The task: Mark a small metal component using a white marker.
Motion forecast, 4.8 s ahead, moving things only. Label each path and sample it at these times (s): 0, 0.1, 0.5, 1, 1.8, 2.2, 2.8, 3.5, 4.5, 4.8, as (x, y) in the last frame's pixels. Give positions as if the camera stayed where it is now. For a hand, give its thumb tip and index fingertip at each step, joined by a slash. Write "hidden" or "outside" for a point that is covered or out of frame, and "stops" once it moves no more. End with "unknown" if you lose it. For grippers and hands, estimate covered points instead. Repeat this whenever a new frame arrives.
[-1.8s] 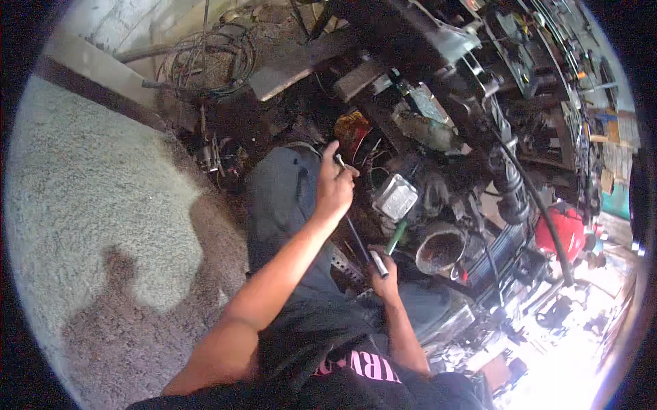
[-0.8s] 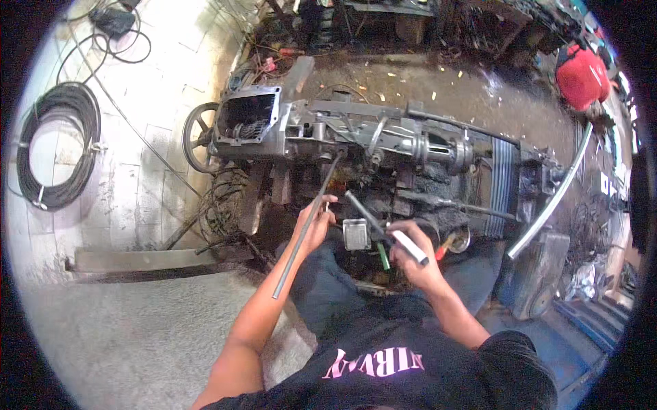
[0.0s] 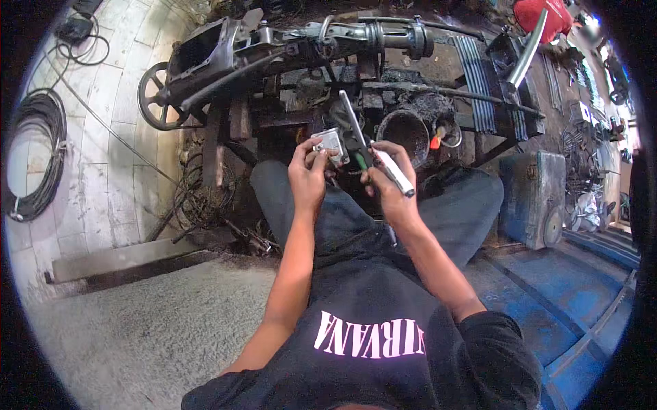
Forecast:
white marker: (393, 171) (381, 169) (361, 197) (363, 204) (371, 155) (365, 155) (361, 159) (375, 162) (364, 170) (368, 170)
dark steel rod: (369, 164) (360, 172) (345, 197) (345, 201) stops
small silver metal pin: (318, 149) (316, 145) (310, 131) (325, 136) stops
left hand: (322, 150)/(320, 138) (317, 147)/(316, 137) (309, 129)/(311, 123) (318, 144)/(320, 140) (319, 141)/(320, 136) (318, 141)/(320, 137) (318, 142)/(320, 137) (318, 138)/(320, 134) (325, 136)/(318, 137) (324, 136)/(319, 136)
right hand: (370, 171)/(371, 147) (361, 173)/(364, 147) (346, 196)/(350, 172) (348, 206)/(351, 185) (357, 147)/(349, 147) (349, 150)/(346, 151) (341, 159)/(344, 158) (356, 156)/(355, 159) (346, 167)/(346, 162) (349, 166)/(349, 161)

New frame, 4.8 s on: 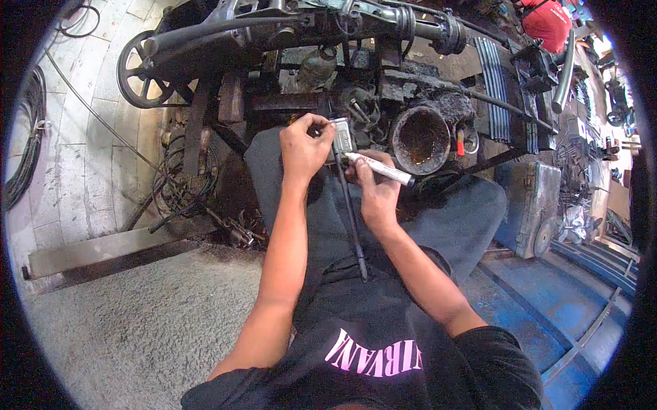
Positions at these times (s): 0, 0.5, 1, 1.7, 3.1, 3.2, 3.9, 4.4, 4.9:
dark steel rod: (349, 205) (348, 206) (348, 204) (348, 191) (345, 193) (345, 193) (342, 194) stops
small silver metal pin: (333, 125) (332, 126) (331, 124) (335, 108) (331, 115) (330, 115) (330, 117) (326, 119) (323, 120)
left hand: (331, 124)/(325, 124) (331, 126)/(325, 125) (331, 126)/(325, 124) (336, 107)/(332, 106) (327, 115)/(329, 113) (326, 115)/(329, 113) (326, 116)/(329, 112) (324, 118)/(330, 111) (321, 118)/(326, 104)
right hand: (358, 161)/(359, 156) (351, 162)/(352, 157) (355, 158)/(354, 156) (362, 155)/(362, 143) (354, 156)/(353, 148) (353, 157)/(352, 148) (347, 159)/(348, 148) stops

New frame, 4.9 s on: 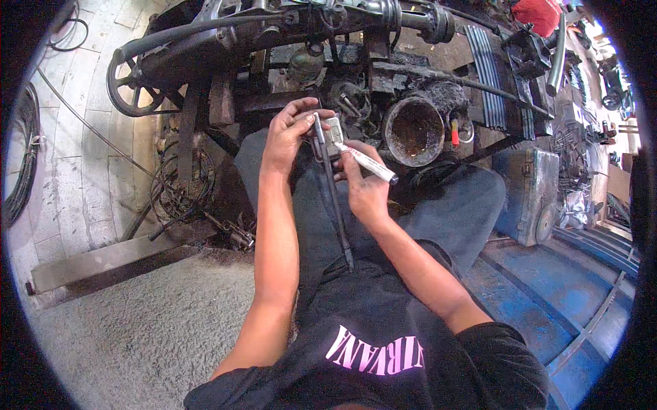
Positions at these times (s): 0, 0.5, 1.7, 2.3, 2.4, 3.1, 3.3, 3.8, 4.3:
white marker: (368, 163) (355, 167) (513, 198) (527, 213) (525, 210) (518, 170) (517, 159) (510, 150) (514, 169)
dark steel rod: (333, 191) (332, 191) (517, 180) (515, 160) (515, 154) (521, 118) (518, 108) (512, 101) (516, 101)
left hand: (311, 115)/(315, 101) (312, 115)/(316, 100) (485, 194)/(483, 178) (506, 167)/(504, 168) (509, 157)/(507, 159) (509, 125)/(498, 113) (504, 124)/(496, 111) (501, 126)/(494, 113) (507, 141)/(508, 128)
right hand: (340, 156)/(340, 148) (334, 160)/(334, 147) (504, 182)/(518, 171) (528, 198)/(535, 193) (525, 196)/(531, 191) (518, 160)/(524, 158) (517, 148)/(522, 148) (509, 136)/(512, 139) (514, 155)/(521, 159)

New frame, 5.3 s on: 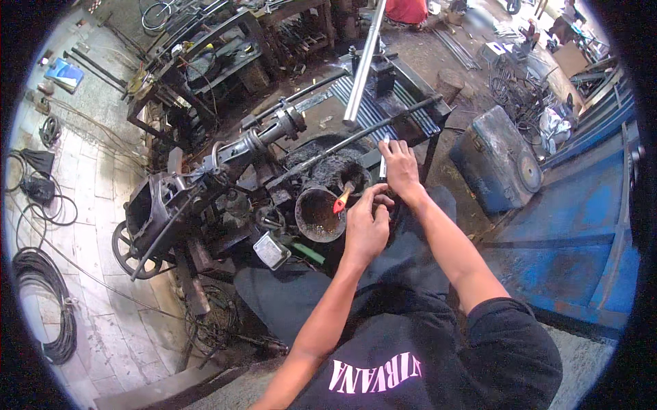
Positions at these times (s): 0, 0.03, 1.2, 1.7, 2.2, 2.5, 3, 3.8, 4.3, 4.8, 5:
white marker: (384, 160) (383, 160) (385, 164) (427, 181) (573, 212) (512, 227) (329, 277) (321, 267) (329, 265) (312, 263) (297, 255)
dark steel rod: hidden hidden (360, 123) (389, 164) (467, 199) (358, 239) (287, 279) (307, 296) stops
left hand: (379, 206)/(384, 185) (378, 206)/(382, 185) (375, 207)/(377, 189) (374, 214)/(377, 197) (398, 209)/(418, 211) (282, 242)/(303, 230) (253, 254)/(264, 256) (250, 248)/(250, 253) (272, 214)/(265, 212) (263, 250)/(263, 246) (266, 250)/(265, 246)
right hand: (388, 157)/(382, 144) (387, 158)/(381, 145) (382, 159)/(377, 150) (417, 164)/(417, 158) (556, 180)/(560, 170) (496, 238)/(496, 214) (317, 279)/(308, 274) (308, 269)/(301, 260) (314, 265)/(308, 257) (300, 265)/(293, 253) (289, 259)/(280, 245)

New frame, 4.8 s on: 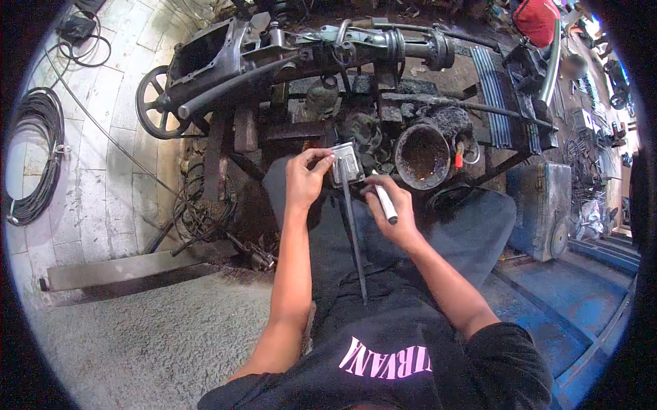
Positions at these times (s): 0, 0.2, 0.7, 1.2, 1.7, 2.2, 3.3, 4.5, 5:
white marker: (385, 202) (372, 184) (367, 184) (362, 184) (364, 185) (368, 185) (384, 180) (374, 177) (382, 177)
right hand: (370, 197)/(369, 180) (359, 184)/(360, 165) (357, 186)/(355, 163) (348, 186)/(351, 163) (350, 186)/(353, 163) (354, 189)/(354, 165) (369, 172)/(362, 177) (357, 172)/(361, 178) (363, 171)/(366, 178)

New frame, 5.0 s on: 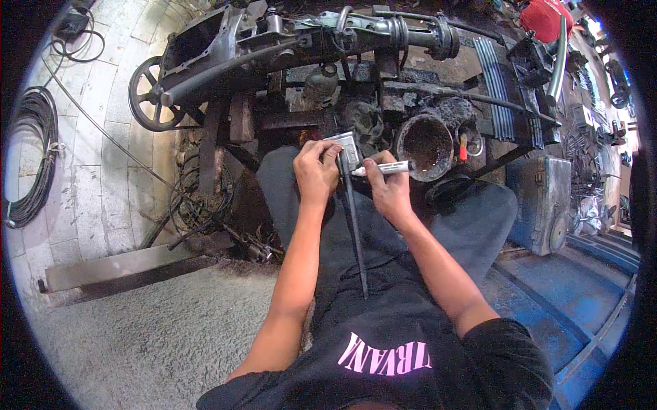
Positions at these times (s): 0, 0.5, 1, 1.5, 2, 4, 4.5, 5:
white marker: (384, 168) (384, 168) (383, 169) (387, 178) (389, 178) (389, 190) stops
small silver metal pin: (338, 149) (338, 149) (339, 148) (332, 148) (319, 142) (351, 147) stops
left hand: (335, 146)/(334, 144) (337, 146)/(335, 144) (337, 145)/(335, 144) (329, 142)/(327, 141) (323, 139)/(322, 136) (349, 147)/(353, 149) (347, 147)/(353, 147) (343, 147)/(352, 146)
right hand: (365, 161)/(367, 169) (366, 162)/(368, 169) (365, 161)/(368, 170) (371, 170)/(374, 178) (374, 171)/(376, 178) (367, 186)/(370, 178) stops

